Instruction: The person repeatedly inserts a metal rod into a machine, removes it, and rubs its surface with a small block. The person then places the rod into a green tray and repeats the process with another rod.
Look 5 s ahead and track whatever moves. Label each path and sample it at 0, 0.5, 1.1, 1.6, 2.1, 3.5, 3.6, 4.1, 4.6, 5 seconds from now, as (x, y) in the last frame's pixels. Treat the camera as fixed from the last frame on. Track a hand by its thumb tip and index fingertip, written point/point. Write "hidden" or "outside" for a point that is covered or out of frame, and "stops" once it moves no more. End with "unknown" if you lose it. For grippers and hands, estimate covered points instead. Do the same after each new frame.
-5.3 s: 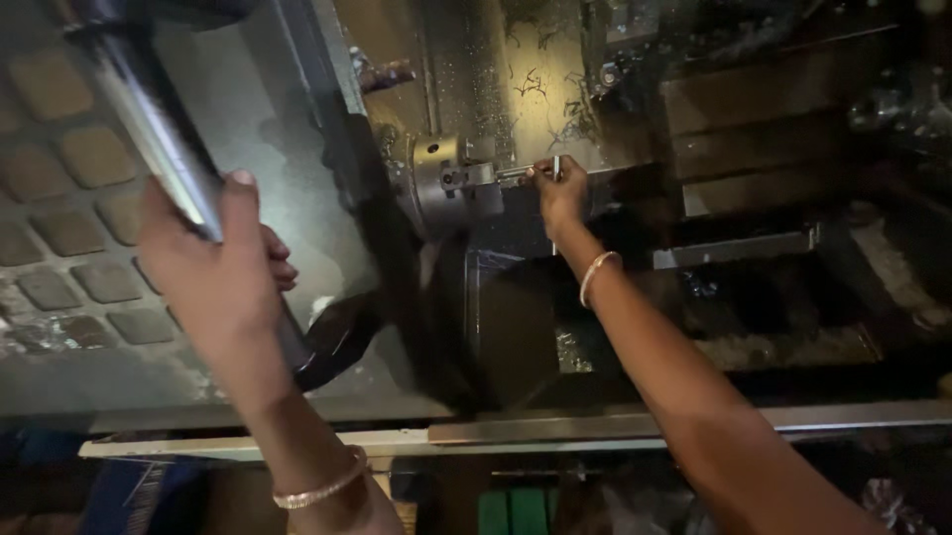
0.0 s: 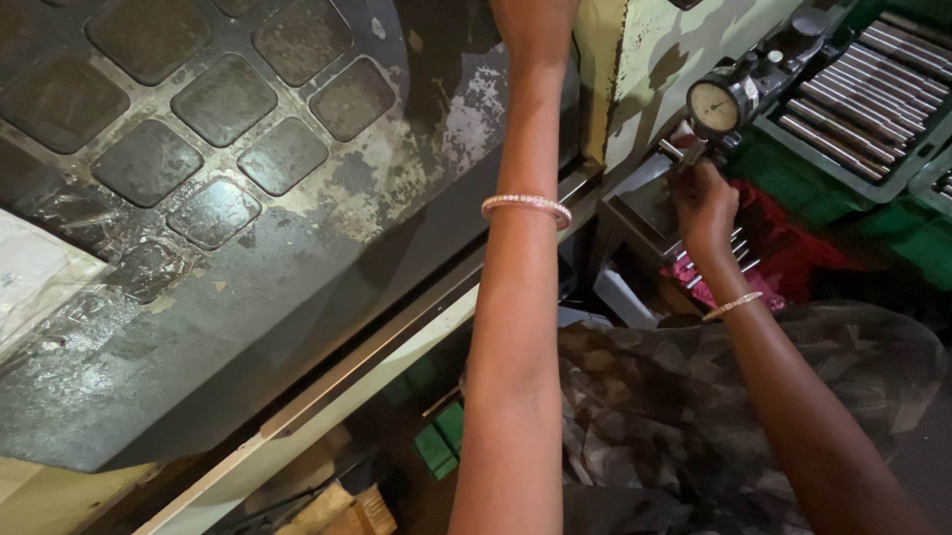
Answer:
machined steel rod: (692, 158) (719, 193) (718, 180) (638, 168) (603, 219) (535, 218) (533, 217) (550, 228) (641, 162) (551, 228)
small notched metal gauge block: hidden hidden hidden (573, 148) (554, 199) (550, 232) (548, 228) (552, 229) (491, 215) (514, 213)
right hand: (672, 177)/(676, 160) (701, 190)/(698, 187) (710, 174)/(725, 154) (587, 160)/(590, 164) (562, 211)/(564, 199) (592, 238)/(570, 205) (595, 239)/(573, 207) (574, 255)/(557, 233) (623, 192)/(621, 198) (571, 242)/(558, 211)

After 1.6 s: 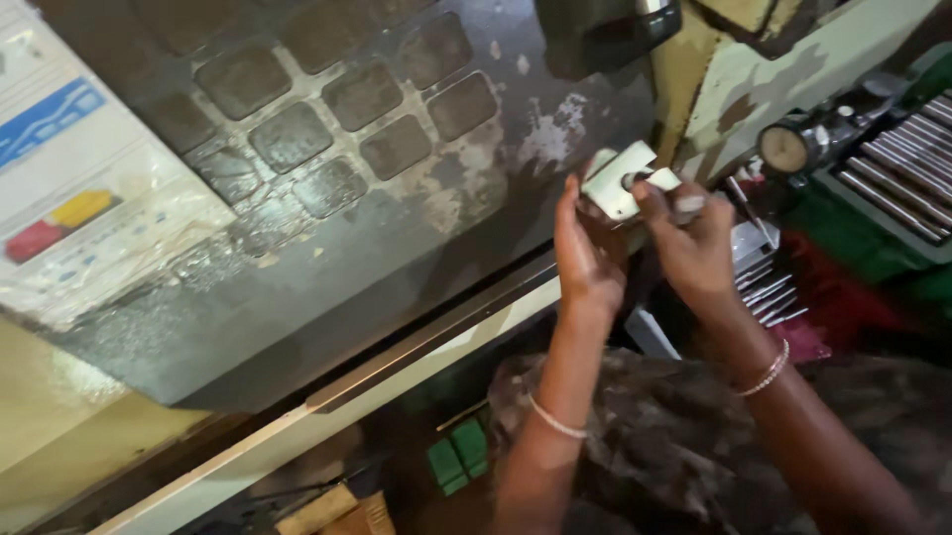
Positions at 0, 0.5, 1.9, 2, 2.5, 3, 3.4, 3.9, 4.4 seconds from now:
machined steel rod: (686, 205) (648, 247) (590, 235) (586, 235) (599, 248) (690, 201) (597, 252) (635, 168) (575, 202)
small notched metal gauge block: (628, 181) (604, 225) (596, 255) (594, 251) (598, 253) (539, 236) (564, 235) (602, 229) (588, 215)
left hand: (566, 183)/(586, 163) (552, 238)/(568, 252) (571, 223)/(594, 209) (573, 220)/(595, 212) (585, 224)/(605, 224) (517, 223)/(546, 228) (526, 228)/(558, 226) (580, 209)/(594, 213) (560, 202)/(580, 200)
right hand: (641, 192)/(642, 198) (612, 235)/(613, 226) (640, 259)/(623, 227) (642, 261)/(625, 231) (619, 274)/(605, 254) (670, 225)/(666, 231) (614, 267)/(605, 237) (630, 196)/(632, 197) (618, 217)/(615, 196)

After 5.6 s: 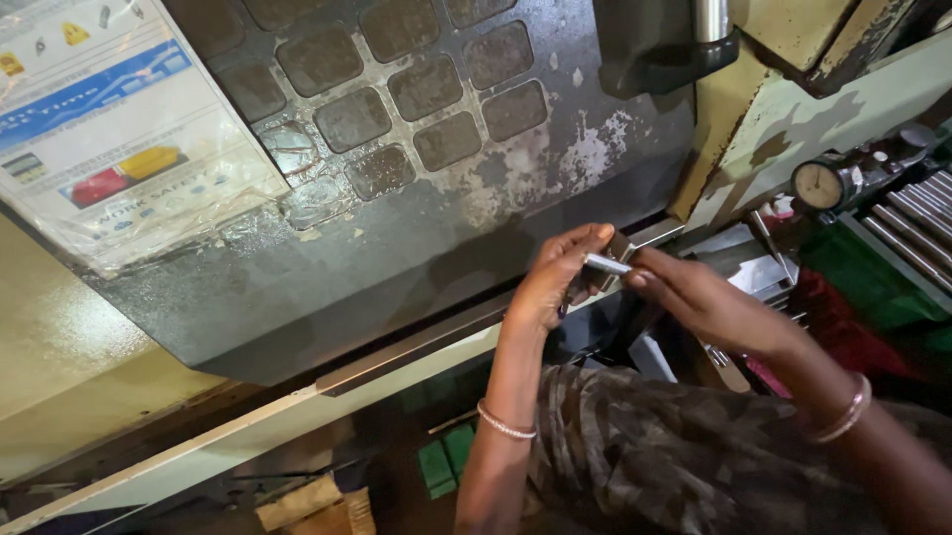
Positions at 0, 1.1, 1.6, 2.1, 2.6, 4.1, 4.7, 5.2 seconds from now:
machined steel rod: (610, 266) (664, 268) (711, 231) (650, 261) (663, 292) (746, 300) (635, 243) (625, 262)
small notched metal gauge block: (607, 260) (654, 263) (630, 254) (642, 260) (658, 288) (605, 256) stops
left hand: (603, 227)/(613, 246) (629, 237)/(638, 262) (606, 229)/(618, 249) (617, 236)/(630, 256) (640, 258)/(651, 279) (589, 243)/(602, 254) (583, 234)/(608, 239) (570, 235)/(602, 236)
right hand: (638, 281)/(630, 278) (659, 298)/(640, 274) (720, 258)/(703, 258) (669, 283)/(663, 265) (684, 318)/(656, 287) (718, 303)/(712, 297) (639, 269)/(646, 247) (632, 281)/(635, 247)

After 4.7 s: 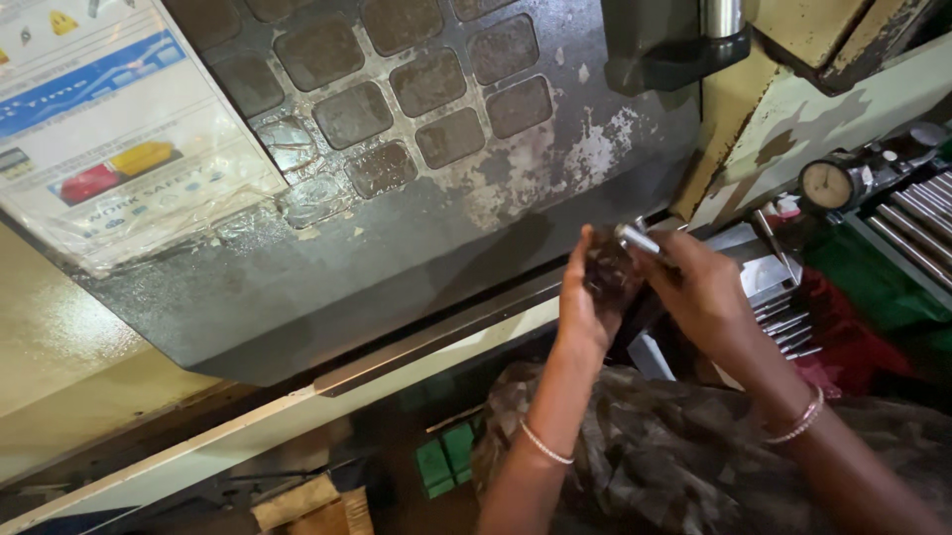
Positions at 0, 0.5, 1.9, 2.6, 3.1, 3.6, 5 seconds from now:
machined steel rod: (640, 241) (629, 260) hidden hidden hidden hidden hidden
small notched metal gauge block: (607, 260) (606, 255) (782, 240) stops
left hand: (586, 231)/(611, 236) (572, 232)/(605, 234) (546, 317)/(557, 309) (551, 285)/(563, 279) (511, 19)/(517, 8) (497, 59)/(489, 28) (492, 75)/(494, 13)
right hand: (643, 268)/(650, 245) (636, 279)/(640, 245) (918, 221)/(924, 224) (929, 252)/(949, 243) (764, 314)/(791, 333) (767, 299)/(798, 318) (622, 70)/(599, 66)

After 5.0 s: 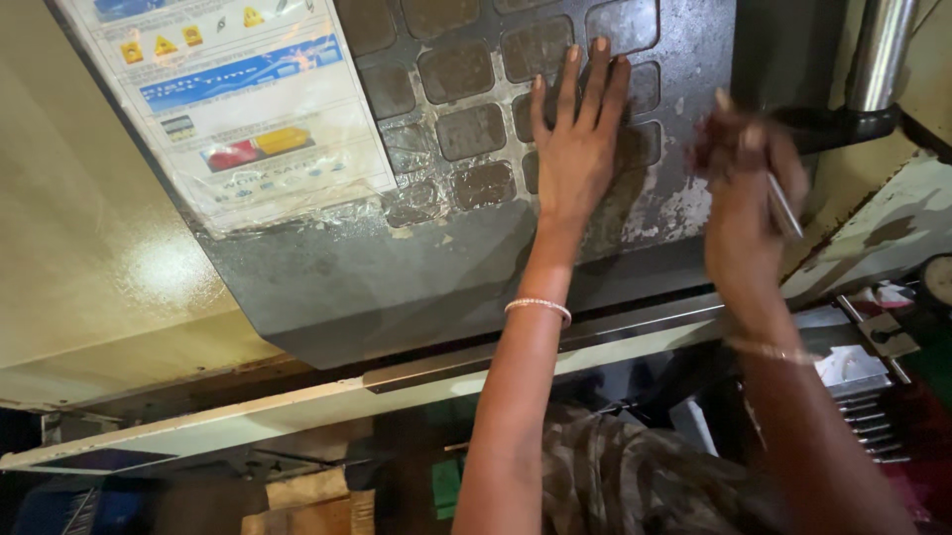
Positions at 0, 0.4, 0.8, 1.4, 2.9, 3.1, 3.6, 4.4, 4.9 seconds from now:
plain steel rod: (773, 193) (706, 109) (704, 111) stops
left hand: (602, 118)/(620, 59) (619, 127)/(621, 63) stops
right hand: (755, 134)/(727, 126) (691, 86)/(694, 76) (689, 91)/(691, 85) (689, 89)/(692, 85) (689, 92)/(691, 88) (690, 93)/(689, 90) (689, 94)/(690, 90) (692, 93)/(701, 78) (690, 95)/(690, 82)

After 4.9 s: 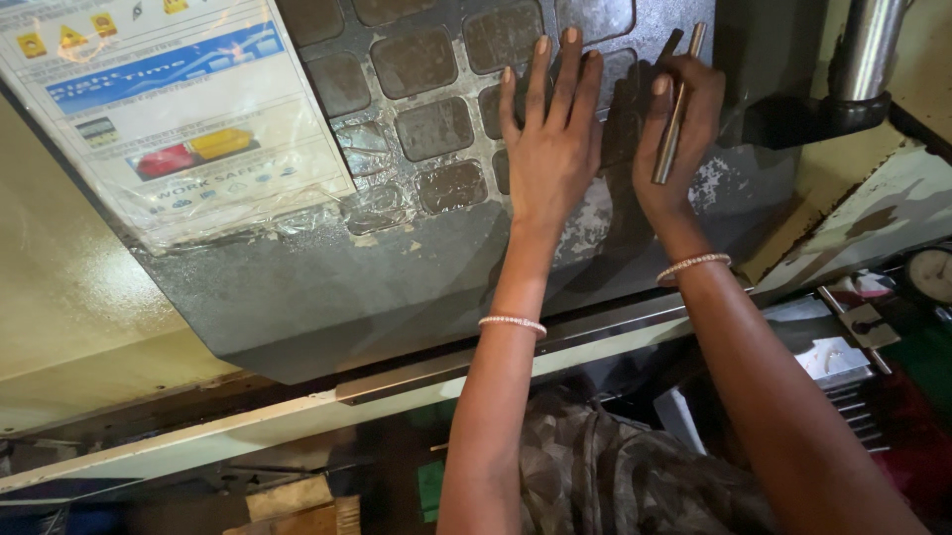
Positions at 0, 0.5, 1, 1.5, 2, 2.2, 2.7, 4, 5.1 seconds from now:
right hand: (662, 80)/(662, 66) (665, 80)/(663, 69) (668, 81)/(664, 71) (668, 80)/(666, 69) (668, 81)/(665, 72) (668, 82)/(665, 71) (669, 82)/(666, 73) (682, 90)/(666, 82) (672, 89)/(662, 81)

